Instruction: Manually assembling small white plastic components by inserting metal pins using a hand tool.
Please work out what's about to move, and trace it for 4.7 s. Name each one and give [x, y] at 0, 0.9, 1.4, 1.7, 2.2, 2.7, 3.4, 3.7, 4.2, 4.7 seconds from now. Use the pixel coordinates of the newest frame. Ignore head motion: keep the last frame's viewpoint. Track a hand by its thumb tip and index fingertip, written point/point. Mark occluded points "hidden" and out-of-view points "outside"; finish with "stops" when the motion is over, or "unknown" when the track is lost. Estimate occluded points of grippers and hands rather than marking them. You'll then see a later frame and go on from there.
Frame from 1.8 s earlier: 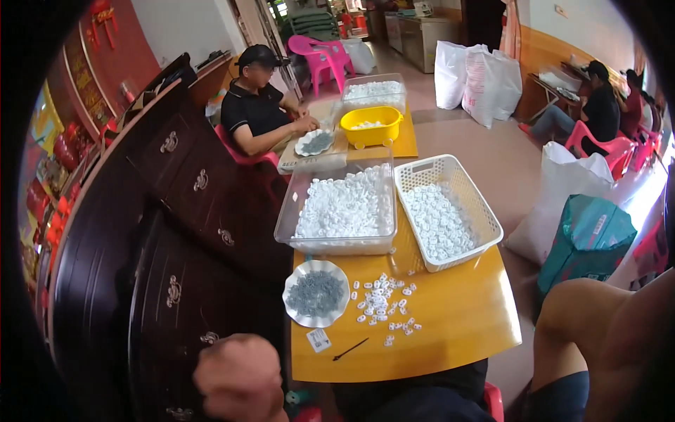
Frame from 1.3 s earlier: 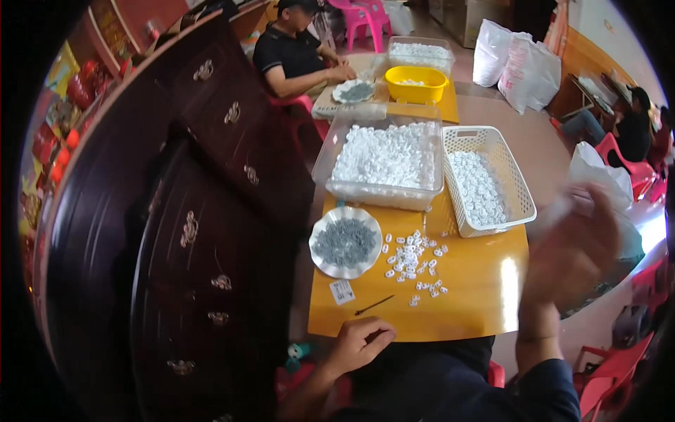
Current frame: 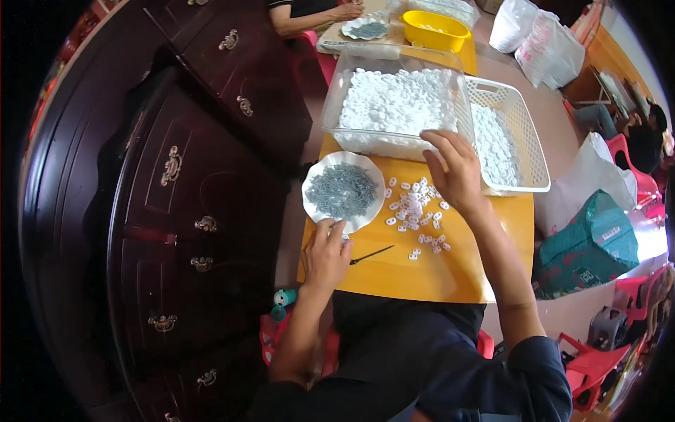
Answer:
small white printed card: [341, 234] [349, 241] hidden hidden hidden hidden hidden [336, 247] stops
left hand: [349, 242]/[344, 223] [348, 248]/[349, 238] [351, 217]/[351, 196] [357, 215]/[362, 202] [354, 212]/[355, 208] [407, 217]/[408, 214] [412, 221]/[415, 217] [406, 268]/[409, 264] [411, 281]/[411, 276] [407, 275]/[409, 272]
right hand: [431, 152]/[426, 137] [408, 249]/[405, 230] [421, 268]/[418, 249] [419, 273]/[417, 263] [423, 267]/[422, 258] [422, 267]/[420, 258] [420, 266]/[422, 258] [427, 266]/[426, 258] [415, 280]/[419, 281] [423, 262]/[423, 267]

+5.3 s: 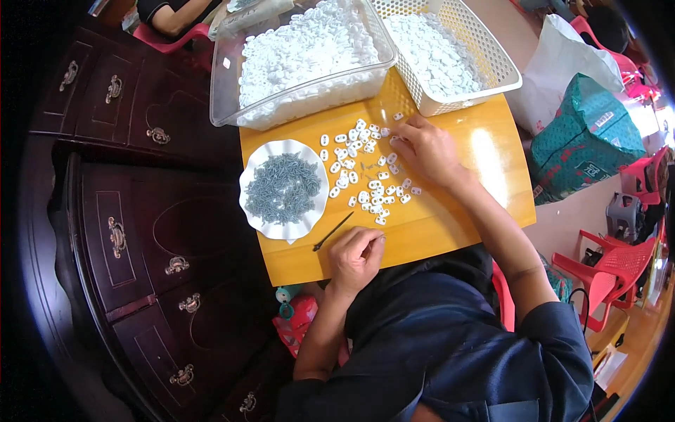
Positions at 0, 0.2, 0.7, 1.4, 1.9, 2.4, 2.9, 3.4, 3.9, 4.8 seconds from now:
white oval plastic shell: [394, 139] [396, 139] [425, 164] [428, 206] stops
small white plastic insert: hidden hidden hidden hidden [414, 226] [412, 224] [415, 227] [425, 227] [424, 228] [444, 210]
left hand: [379, 236]/[380, 235] [379, 236]/[380, 236] [380, 237]/[380, 236] [392, 247]/[392, 246] [406, 227]/[405, 225] [407, 227]/[407, 222] [399, 224]/[398, 218] [417, 228]/[417, 225] [419, 229]/[419, 227] [420, 217]/[420, 204]
right hand: [399, 142]/[397, 133] [398, 143]/[398, 137] [431, 162]/[431, 159] [448, 180]/[448, 177] [418, 225]/[412, 222] [413, 228]/[416, 218] [421, 225]/[420, 224] [430, 226]/[427, 223] [427, 227]/[425, 224] [446, 213]/[442, 208]

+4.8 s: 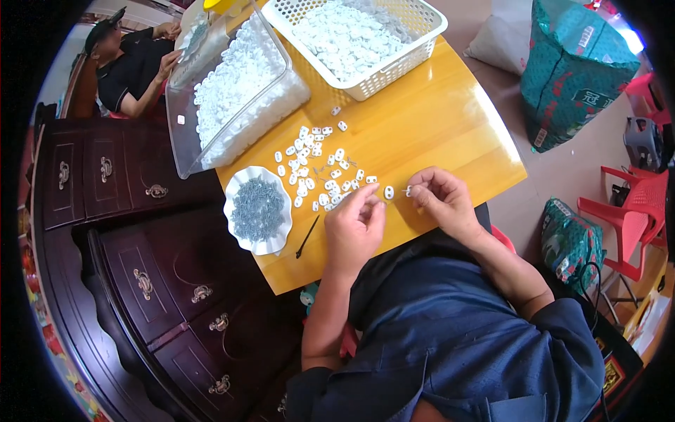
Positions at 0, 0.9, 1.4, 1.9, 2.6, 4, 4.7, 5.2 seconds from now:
white oval plastic shell: [389, 192] [385, 195] [434, 214] [413, 210] [382, 203] [393, 205] [399, 200] [403, 202]
small white plastic insert: [409, 191] [411, 186] [422, 173] [429, 170] [401, 201] [398, 204] [403, 199] hidden
left hand: [384, 204]/[381, 191] [383, 200]/[381, 187] [437, 218]/[434, 204] [444, 217]/[443, 214] [386, 209]/[381, 192] [393, 212]/[394, 193] [406, 211]/[402, 183] [408, 206]/[404, 187]
right hand: [411, 193]/[408, 188] [415, 187]/[411, 180] [428, 172]/[424, 166] [434, 169]/[433, 161] [407, 200]/[403, 195] [402, 202]/[398, 198] [403, 198]/[400, 200] [409, 190]/[401, 201]

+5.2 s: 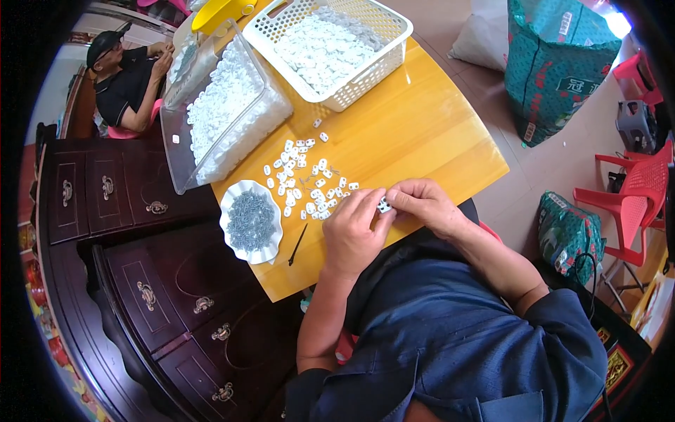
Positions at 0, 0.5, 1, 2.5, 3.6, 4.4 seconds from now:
white oval plastic shell: [384, 206] [383, 207] [384, 206] [383, 205] [382, 208] [411, 176]
left hand: [389, 209]/[383, 191] [386, 212]/[382, 193] [390, 215]/[382, 194] [389, 217]/[381, 187] [385, 211]/[384, 197] [339, 204]/[332, 193]
right hand: [389, 194]/[383, 205] [388, 195]/[386, 211] [389, 194]/[389, 211] [390, 196]/[387, 208] [389, 200]/[386, 212] [419, 172]/[427, 172]

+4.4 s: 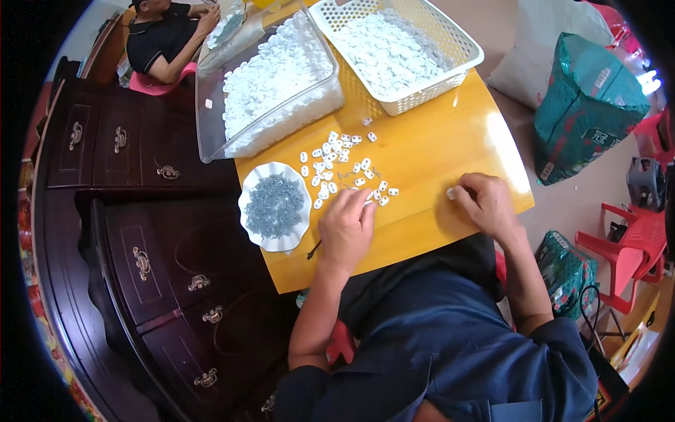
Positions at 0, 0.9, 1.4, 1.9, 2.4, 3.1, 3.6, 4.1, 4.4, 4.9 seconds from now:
white oval plastic shell: [451, 193] hidden hidden [460, 169] stops
left hand: [374, 206]/[370, 193] [376, 174]/[377, 169] [376, 169]/[371, 171] [373, 166]/[370, 163] [399, 230]/[393, 229] [397, 262]/[394, 261] [380, 245]/[381, 244] [371, 242]/[370, 241] stops
right hand: [458, 191]/[464, 192] [395, 144]/[393, 141] [411, 163]/[410, 161] [422, 185]/[420, 180] [407, 220]/[407, 228] [404, 249]/[407, 252] [402, 235]/[405, 231] [371, 162]/[373, 160] [370, 136]/[368, 134] [374, 146]/[380, 138]

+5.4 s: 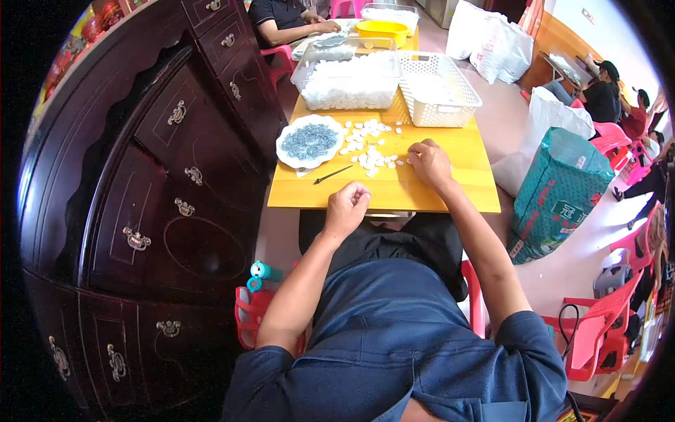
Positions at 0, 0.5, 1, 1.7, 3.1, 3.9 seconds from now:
small white plastic insert: hidden hidden [399, 213] [395, 215] [395, 214] [411, 196]
left hand: [367, 194]/[366, 196] [367, 194]/[366, 196] [390, 212]/[388, 212] [389, 213]/[387, 213] [390, 215]/[388, 214] [396, 171]/[396, 160]
right hand: [409, 154]/[411, 153] [401, 158]/[406, 158] [407, 207]/[404, 206] [399, 212]/[394, 212] [395, 215]/[395, 212] [413, 196]/[411, 192]

